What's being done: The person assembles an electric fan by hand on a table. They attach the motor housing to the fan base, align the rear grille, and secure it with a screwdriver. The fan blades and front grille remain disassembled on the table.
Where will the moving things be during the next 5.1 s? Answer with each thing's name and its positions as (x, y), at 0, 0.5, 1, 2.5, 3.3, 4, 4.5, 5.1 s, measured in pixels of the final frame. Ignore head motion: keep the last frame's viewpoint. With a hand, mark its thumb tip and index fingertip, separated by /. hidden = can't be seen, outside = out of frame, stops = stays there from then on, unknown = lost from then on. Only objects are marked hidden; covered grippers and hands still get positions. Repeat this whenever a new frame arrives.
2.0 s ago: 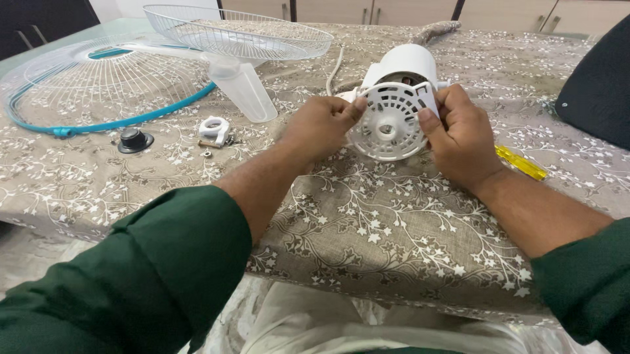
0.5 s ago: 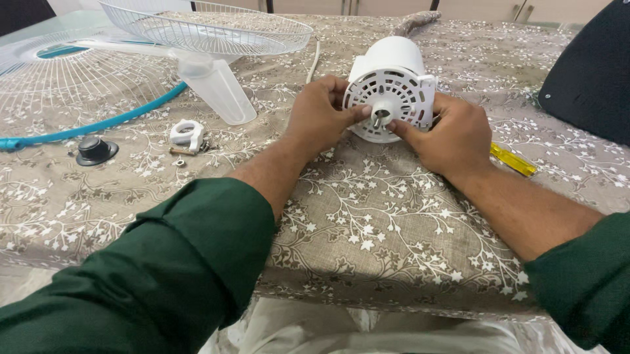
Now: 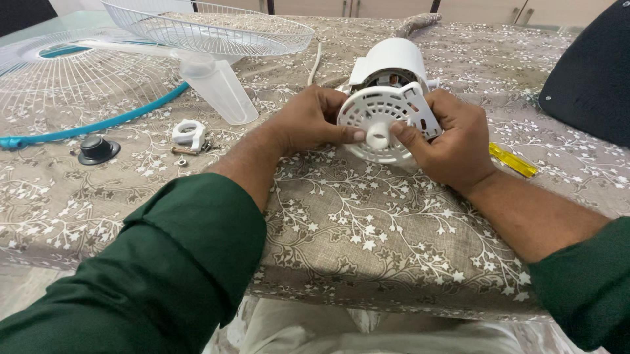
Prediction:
round white perforated motor cover: (382, 125) (373, 73) (374, 128) (388, 108) (416, 75) (445, 67) (444, 68) (445, 49)
white fan motor housing: (392, 63) (392, 63) (392, 63) (391, 61) (397, 38) (416, 59) (407, 60) (397, 94)
left hand: (362, 138)/(363, 122) (355, 96)/(361, 73) (352, 128)/(365, 113) (370, 120)/(356, 89) (396, 79)/(370, 51) (452, 43)/(412, 1) (414, 118)/(417, 12) (421, 104)/(413, 17)
right hand: (393, 125)/(408, 118) (385, 144)/(386, 128) (402, 120)/(393, 118) (399, 115)/(439, 71) (432, 81)/(428, 74) (463, 75)/(433, 81) (462, 77)/(434, 75) (471, 61)/(447, 64)

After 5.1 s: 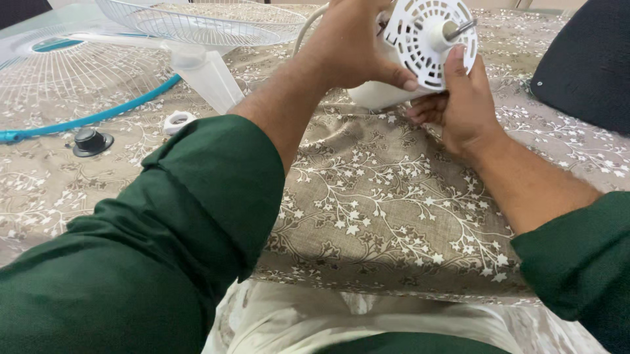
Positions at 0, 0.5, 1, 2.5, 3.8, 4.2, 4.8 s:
round white perforated motor cover: (435, 35) (396, 12) (377, 4) (390, 13) (403, 19) (393, 20) (388, 19)
white fan motor housing: (386, 83) (374, 82) (369, 81) (368, 78) (369, 83) stops
left hand: (411, 92)/(402, 3) (388, 44)/(375, 20) (379, 39)/outside (365, 12)/(362, 15) (394, 14)/(384, 5) (400, 19)/(374, 10) (401, 27)/outside
right hand: (461, 47)/(439, 51) (427, 32)/(440, 53) (392, 45)/outside (376, 52)/outside (375, 40)/(423, 2) outside outside

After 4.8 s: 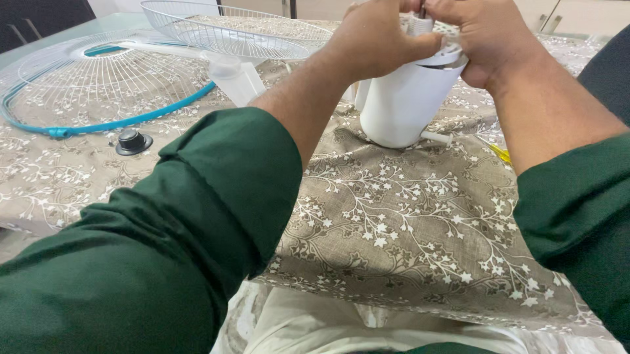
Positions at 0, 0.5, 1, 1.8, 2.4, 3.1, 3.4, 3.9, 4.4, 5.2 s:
round white perforated motor cover: (425, 35) (428, 31) (424, 37) (433, 50) (425, 48) (427, 57) (419, 49) (416, 63) (416, 74) (408, 76)
white fan motor housing: (406, 98) (412, 99) (421, 101) (421, 98) (420, 98) (421, 102) (413, 95) (410, 75) (401, 65) (397, 58)
left hand: (438, 43)/(410, 2) (450, 60)/(390, 9) (449, 61)/(340, 31) (412, 65)/(386, 20) (408, 48)/(379, 19) (418, 65)/(381, 18) (412, 61)/(395, 7) (380, 34)/(388, 12) (387, 51)/(383, 8) (371, 44)/(361, 27)
right hand: (430, 1)/(417, 7) (446, 6)/(441, 4) (451, 29)/(410, 34) (462, 57)/(444, 20) (450, 42)/(463, 8) (455, 37)/(443, 45) (479, 22)/(446, 50) (438, 59)/(471, 12) (464, 41)/(437, 25) (439, 67)/(439, 44)

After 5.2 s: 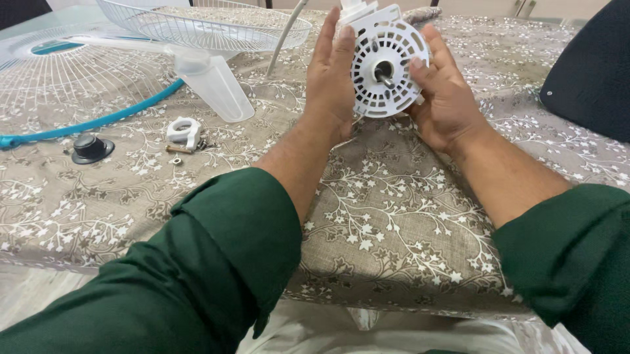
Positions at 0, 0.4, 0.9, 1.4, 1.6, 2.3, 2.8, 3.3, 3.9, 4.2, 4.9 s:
round white perforated motor cover: (386, 68) (406, 65) (421, 53) (411, 51) (421, 50) (414, 41) (418, 64) (404, 69) (413, 75) (416, 79) (414, 80)
white fan motor housing: (374, 49) (392, 47) (375, 54) (377, 75) (383, 85) (389, 93) (377, 83) (390, 71) (380, 66) (379, 70) (377, 79)
left hand: (346, 35)/(335, 16) (384, 61)/(363, 27) (387, 79)/(351, 44) (377, 66)/(365, 38) (380, 61)/(372, 34) (376, 56)/(399, 65) (380, 60)/(381, 36) (366, 32)/(385, 48) (391, 31)/(387, 44) (394, 38)/(387, 44) (394, 53)/(391, 55)
right hand: (417, 57)/(416, 34) (436, 47)/(400, 46) (455, 37)/(400, 43) (444, 46)/(401, 46) (476, 49)/(397, 38) (439, 49)/(393, 44) (463, 47)/(403, 38) (432, 59)/(390, 45) (404, 19)/(399, 22) (396, 29)/(401, 26) (399, 35)/(407, 34)

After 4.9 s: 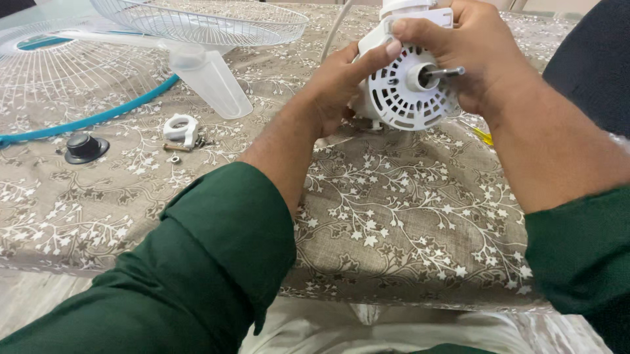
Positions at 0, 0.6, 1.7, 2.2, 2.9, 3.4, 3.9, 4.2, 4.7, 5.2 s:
round white perforated motor cover: (413, 80) (409, 68) (347, 85) (341, 96) (334, 104) (333, 106) (340, 105) (347, 107) stops
white fan motor housing: (376, 79) (372, 71) (351, 65) (348, 74) (334, 80) (331, 83) (336, 66) (340, 60) (341, 61) (346, 61)
left hand: (393, 52)/(389, 54) (383, 51)/(379, 48) (344, 17)/(329, 43) (331, 30)/(324, 58) (302, 58)/(310, 68) (304, 61)/(311, 68) (314, 70)/(306, 73) (319, 70)/(312, 69) (320, 71)/(310, 76) (324, 70)/(298, 72)
right hand: (398, 34)/(405, 33) (432, 17)/(425, 23) (353, 43)/(347, 26) (341, 59)/(338, 40) (319, 84)/(321, 59) (317, 85)/(318, 64) (341, 51)/(332, 51) (345, 58)/(345, 51) (347, 57)/(349, 50) (346, 54)/(353, 54)

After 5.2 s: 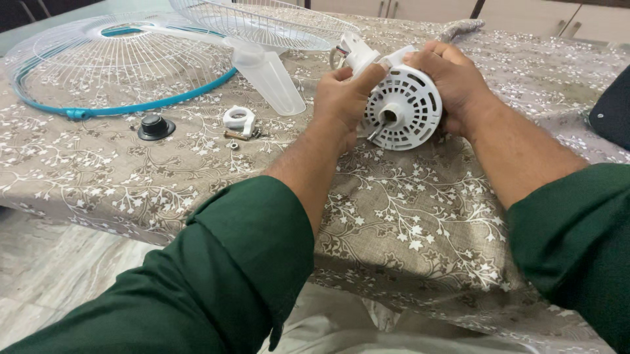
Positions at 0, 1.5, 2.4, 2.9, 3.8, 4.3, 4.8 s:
round white perforated motor cover: (402, 108) (395, 107) (392, 109) (393, 107) (435, 100) (431, 107) (448, 107)
white fan motor housing: (406, 61) (419, 66) (418, 69) (419, 67) (421, 55) (421, 64) (415, 73)
left hand: (385, 68)/(354, 69) (374, 66)/(370, 69) (372, 68)/(371, 74) (375, 62)/(373, 70) (408, 72)/(403, 94) (403, 98)/(372, 47) (423, 135)/(401, 74)
right hand: (408, 54)/(413, 55) (413, 101)/(438, 41) (412, 99)/(439, 52) (412, 97)/(441, 50) (457, 65)/(448, 49) (438, 94)/(463, 83) (453, 127)/(457, 86)

